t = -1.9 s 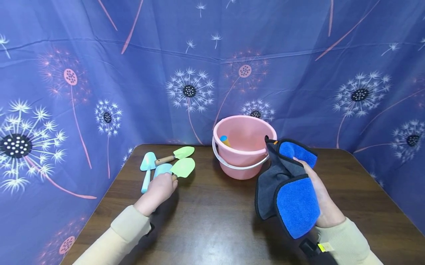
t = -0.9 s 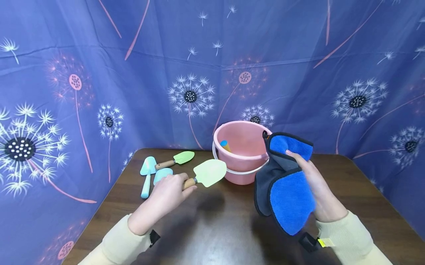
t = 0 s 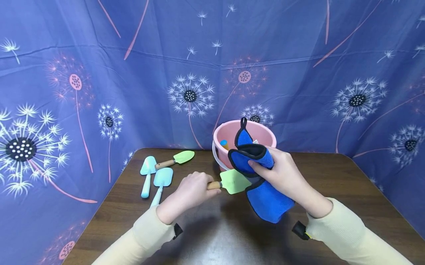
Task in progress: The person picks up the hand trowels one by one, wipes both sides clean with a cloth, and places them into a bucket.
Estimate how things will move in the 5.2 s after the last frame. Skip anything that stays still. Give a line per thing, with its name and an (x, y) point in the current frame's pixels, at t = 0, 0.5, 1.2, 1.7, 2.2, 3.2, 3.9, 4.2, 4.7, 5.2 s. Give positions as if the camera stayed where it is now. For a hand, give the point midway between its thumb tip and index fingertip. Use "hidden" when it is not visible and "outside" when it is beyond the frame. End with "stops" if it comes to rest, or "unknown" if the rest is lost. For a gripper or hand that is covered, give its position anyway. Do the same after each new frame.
wide green trowel with wooden handle: (222, 184) (226, 184) (230, 189) (230, 191) (228, 192) (228, 186) (232, 189) (232, 189) (230, 188) (226, 188)
blue and grey cloth: (262, 175) (251, 180) (257, 189) (264, 187) (278, 189) (259, 190) (258, 193) (260, 194) (267, 191) (276, 192)
left hand: (219, 193) (226, 193) (227, 196) (226, 199) (223, 200) (232, 194) (231, 196) (230, 196) (227, 196) (223, 196)
right hand: (256, 159) (240, 179) (247, 185) (261, 180) (278, 176) (251, 185) (255, 189) (257, 187) (263, 182) (273, 177)

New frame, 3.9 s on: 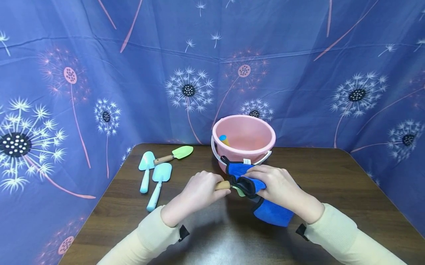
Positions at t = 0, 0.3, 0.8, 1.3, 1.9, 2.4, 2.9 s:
wide green trowel with wooden handle: (232, 185) (231, 185) (229, 184) (226, 184) (223, 179) (223, 178) (226, 180)
blue and grey cloth: (258, 188) (259, 189) (266, 187) (275, 188) (275, 180) (256, 187) (256, 186)
left hand: (230, 192) (230, 192) (226, 192) (223, 192) (220, 188) (226, 186) (228, 188)
right hand: (254, 184) (256, 183) (262, 178) (273, 172) (273, 163) (245, 178) (249, 181)

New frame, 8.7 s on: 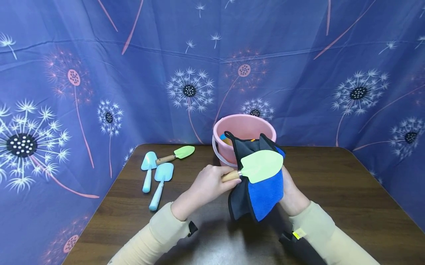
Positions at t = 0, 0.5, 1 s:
wide green trowel with wooden handle: (244, 172) (242, 168) (233, 163)
blue and grey cloth: (257, 184) (261, 175) (265, 167)
left hand: (243, 181) (240, 177) (232, 172)

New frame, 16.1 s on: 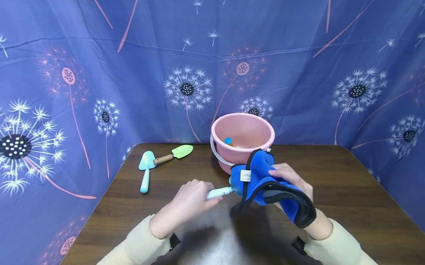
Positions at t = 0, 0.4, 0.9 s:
blue and grey cloth: (269, 188) (255, 193) (247, 190)
right hand: (274, 184) (254, 191) (248, 184)

